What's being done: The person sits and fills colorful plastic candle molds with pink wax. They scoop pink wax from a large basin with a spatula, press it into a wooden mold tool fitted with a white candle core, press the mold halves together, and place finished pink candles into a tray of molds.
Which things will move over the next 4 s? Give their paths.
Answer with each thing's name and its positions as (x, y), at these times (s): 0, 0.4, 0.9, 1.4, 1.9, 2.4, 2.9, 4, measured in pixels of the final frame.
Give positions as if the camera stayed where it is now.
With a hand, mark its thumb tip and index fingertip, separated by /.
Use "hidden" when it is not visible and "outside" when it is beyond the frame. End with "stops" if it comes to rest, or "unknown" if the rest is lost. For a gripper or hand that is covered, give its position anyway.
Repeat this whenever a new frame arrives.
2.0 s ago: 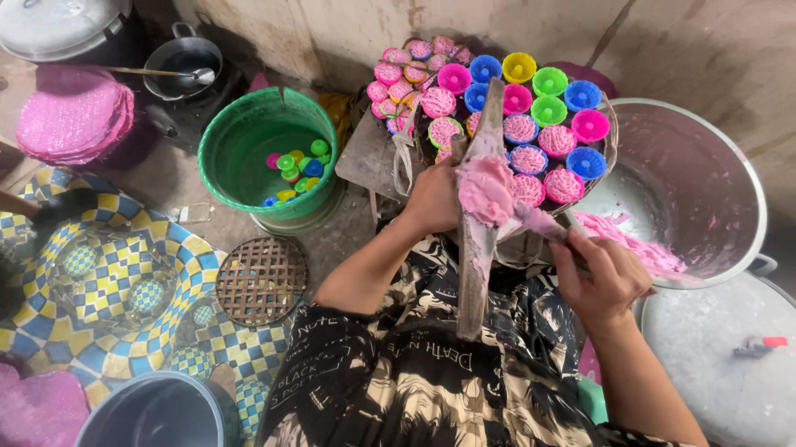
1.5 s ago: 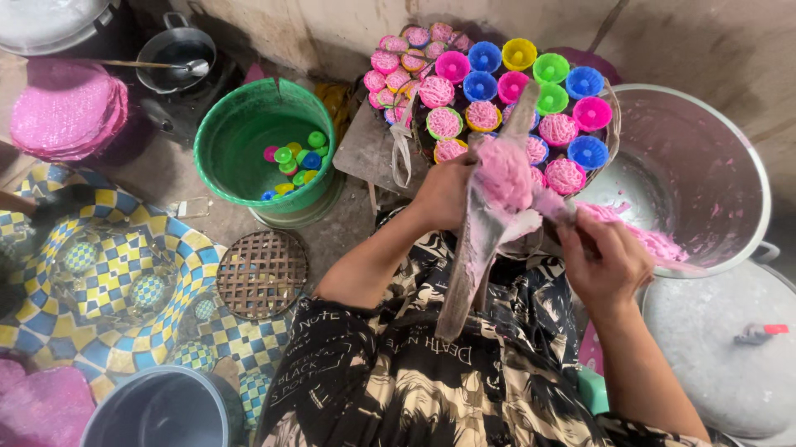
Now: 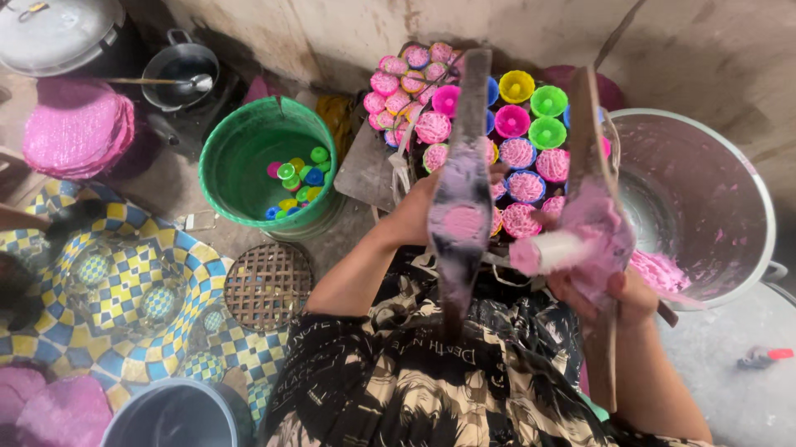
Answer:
wooden press half with metal cylinder: (461, 211) (491, 203) (418, 209) (335, 223) (359, 220) (350, 217) (340, 218) (480, 218)
wooden press half with white plunger: (595, 236) (596, 177) (471, 188) (296, 226) (323, 234) (319, 238) (312, 242) (596, 187)
round woven tray of colorful molds: (512, 151) (512, 151) (512, 151) (504, 165) (504, 171) (500, 182) (500, 186) (509, 196)
left hand: (471, 232)/(486, 190) (487, 226)/(486, 193) (443, 222)/(435, 199) (345, 219)/(340, 201) (366, 221)/(365, 203) (367, 225)/(367, 208) (353, 227)/(356, 211) (418, 179)/(466, 104)
right hand: (623, 279)/(584, 211) (541, 280)/(621, 209) (505, 256)/(538, 166) (605, 179)/(595, 184) (579, 240)/(569, 243) (609, 246)/(600, 244) (601, 221)/(591, 226) (619, 284)/(516, 282)

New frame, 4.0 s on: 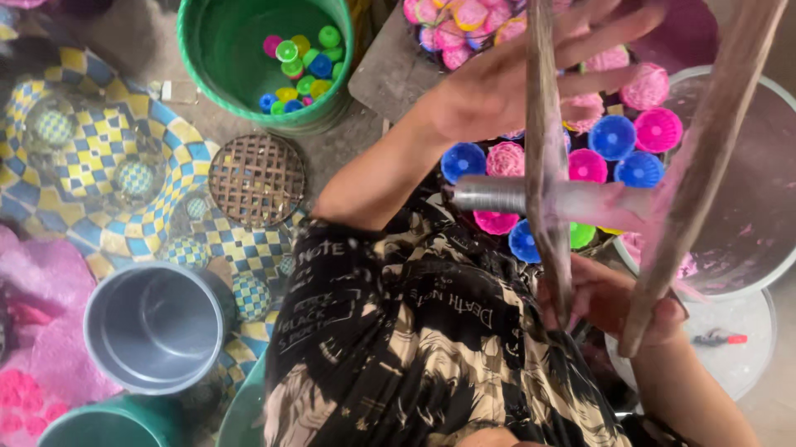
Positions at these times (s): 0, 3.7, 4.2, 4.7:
wooden press half with metal cylinder: (545, 196) (555, 217) (545, 202) (521, 197)
wooden press half with white plunger: (690, 186) (609, 214) (590, 200) (561, 202)
left hand: (491, 139)/(586, 45) (519, 48)/(551, 83) (508, 34)/(533, 70) (481, 51)/(494, 84)
right hand: (678, 304)/(550, 261) (662, 296)/(610, 290) (638, 267)/(608, 280) (608, 272)/(590, 277)

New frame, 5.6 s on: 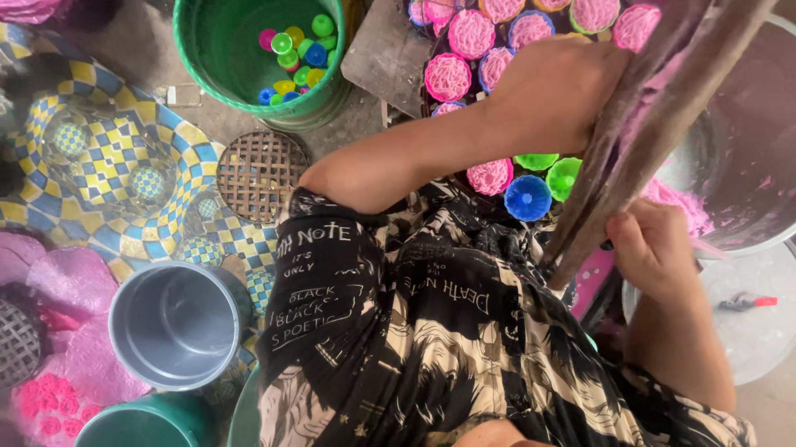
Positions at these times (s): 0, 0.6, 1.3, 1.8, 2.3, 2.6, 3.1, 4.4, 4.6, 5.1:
wooden press half with metal cylinder: (616, 130) (702, 194) (468, 59) (496, 63) (517, 50) (535, 53) (524, 85) (667, 173) (685, 197) (673, 214)
wooden press half with white plunger: (659, 137) (729, 270) (663, 119) (661, 149) (664, 123) (673, 126) (662, 165) (607, 225) (612, 250) (595, 258)
long flat spatula: hidden hidden hidden (706, 212) (653, 201) (631, 184) (724, 212) outside outside (793, 279)
left hand: (618, 129)/(626, 81) (610, 197)/(625, 187) (526, 86)/(522, 42) (544, 103)/(541, 55) (565, 82)/(546, 38) (579, 87)/(560, 41) (572, 125)/(599, 72) (658, 174)/(672, 145) (670, 200)/(681, 165) (667, 203)/(678, 179)
right hand: (631, 201)/(614, 215) (763, 237)/(775, 232) (668, 196)/(687, 185) (722, 238)/(724, 237) (663, 215)/(664, 219) (639, 196)/(639, 200) (742, 257)/(744, 253) outside outside outside

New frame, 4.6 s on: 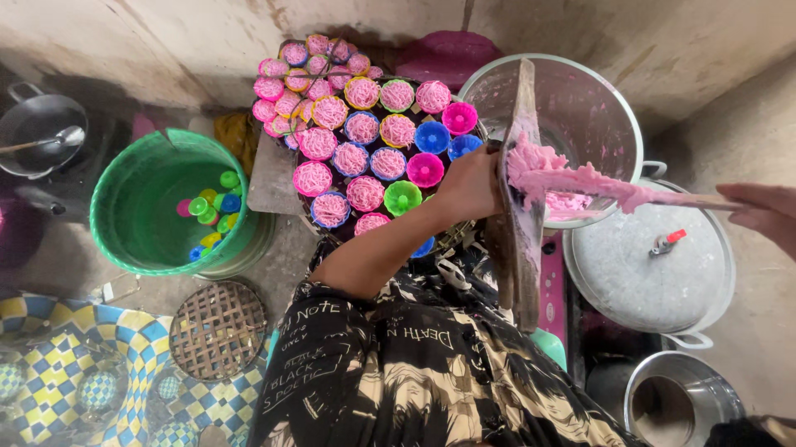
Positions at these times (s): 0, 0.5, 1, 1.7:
wooden press half with metal cylinder: (524, 186) (527, 201) (530, 206) (488, 169)
long flat spatula: (653, 196) (602, 208) (648, 203) (631, 185)
left hand: (515, 193)/(508, 166) (517, 195)/(515, 176) (513, 201)/(518, 180) (493, 181)/(495, 147)
right hand: (718, 214)/(706, 187) (646, 223)/(628, 191) (658, 218)/(655, 189) (678, 208)/(702, 181)

